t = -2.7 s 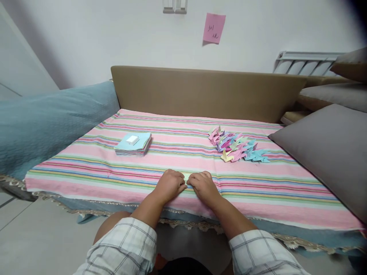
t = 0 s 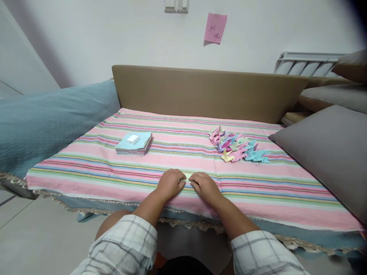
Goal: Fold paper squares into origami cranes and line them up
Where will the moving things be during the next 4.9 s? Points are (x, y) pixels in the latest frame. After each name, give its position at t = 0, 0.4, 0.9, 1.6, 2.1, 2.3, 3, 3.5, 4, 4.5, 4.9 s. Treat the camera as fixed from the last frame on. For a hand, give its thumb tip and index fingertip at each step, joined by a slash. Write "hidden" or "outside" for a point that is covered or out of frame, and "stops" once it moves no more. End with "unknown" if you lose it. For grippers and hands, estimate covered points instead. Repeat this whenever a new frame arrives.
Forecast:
left hand: (184, 182)/(186, 180) (185, 181)/(185, 179) (185, 180)/(185, 179) (184, 181)/(184, 179) (181, 180)/(186, 182) (179, 181)/(185, 183) (181, 183)/(185, 185) (166, 176)/(170, 179) (182, 184)/(185, 186) (183, 188)/(188, 183) (185, 190)/(187, 183)

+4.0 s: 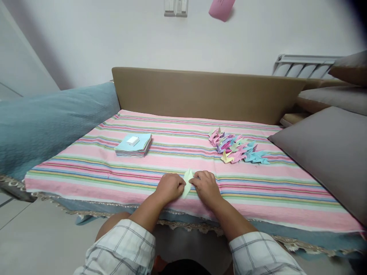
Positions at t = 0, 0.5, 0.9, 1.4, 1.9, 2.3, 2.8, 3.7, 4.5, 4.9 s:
left hand: (182, 186)/(186, 187) (184, 189)/(188, 185) (186, 191)/(187, 185) (186, 189)/(188, 185) (190, 193)/(188, 184) (186, 181)/(183, 184) (186, 183)/(184, 183) (186, 178)/(183, 182) (186, 180)/(188, 175) (186, 180)/(188, 173)

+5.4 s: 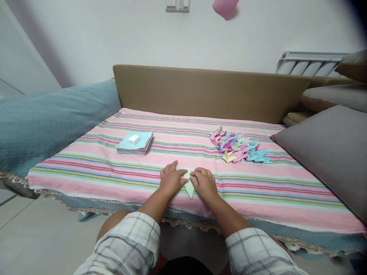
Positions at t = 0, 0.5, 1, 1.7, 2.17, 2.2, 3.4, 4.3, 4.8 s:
light green origami paper: (189, 183) (189, 183) (191, 180) (191, 179) (190, 183) (190, 183) (189, 179) (188, 175) (188, 176)
left hand: (187, 181)/(187, 170) (186, 179)/(187, 171) (192, 175)/(185, 165) (190, 172)/(188, 172) (187, 176)/(185, 172) (186, 176)/(185, 172) (190, 189)/(189, 189) (187, 180)/(184, 185) (188, 181)/(185, 185)
right hand: (192, 178)/(190, 174) (192, 177)/(191, 173) (192, 176)/(193, 171) (195, 175)/(191, 172) (192, 178)/(190, 175) (191, 178)/(190, 175) (196, 187)/(191, 185) (191, 179)/(193, 184) (192, 179)/(194, 183)

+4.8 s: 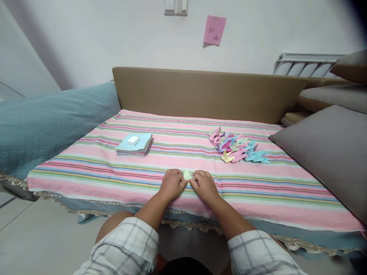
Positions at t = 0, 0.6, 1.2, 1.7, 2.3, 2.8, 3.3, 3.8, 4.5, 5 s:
left hand: (187, 181)/(184, 185) (184, 182)/(184, 186) (185, 182)/(184, 185) (185, 183)/(182, 180) (183, 184)/(184, 182) (185, 183)/(183, 176) (188, 182)/(184, 176) (189, 176)/(184, 173) (192, 179)/(190, 172) (191, 178)/(189, 174)
right hand: (191, 180)/(193, 184) (191, 180)/(194, 184) (191, 180)/(189, 177) (189, 181)/(184, 177) (189, 181)/(184, 177) (190, 180)/(190, 171) (191, 179)/(190, 174) (192, 176)/(191, 175) (194, 174)/(197, 173) (191, 181)/(195, 175)

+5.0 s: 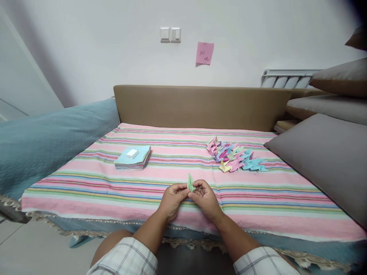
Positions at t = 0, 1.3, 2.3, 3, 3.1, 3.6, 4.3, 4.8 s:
light green origami paper: (190, 184) (192, 185) (192, 186) (191, 188) (190, 188) (189, 191) stops
left hand: (191, 191)/(188, 186) (190, 190)/(187, 188) (189, 190)/(188, 187) (188, 191)/(185, 193) stops

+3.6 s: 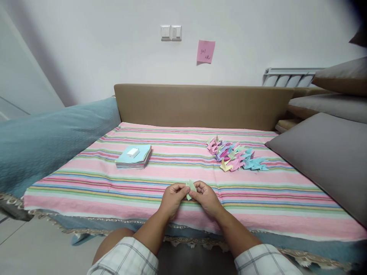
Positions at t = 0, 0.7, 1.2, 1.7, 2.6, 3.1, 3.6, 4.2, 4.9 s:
left hand: (191, 188)/(189, 191) (190, 186)/(188, 192) (191, 188)/(189, 192) (191, 188)/(187, 194) (191, 185)/(186, 191) (192, 186)/(185, 192) (188, 180)/(186, 186) (194, 187)/(191, 190) (194, 187)/(194, 187)
right hand: (189, 193)/(192, 190) (191, 189)/(192, 187) (191, 190)/(191, 191) (193, 186)/(193, 191) (187, 194)/(190, 196) (185, 200)/(189, 199) (184, 202)/(187, 201) (185, 199)/(188, 198) (197, 185)/(196, 188)

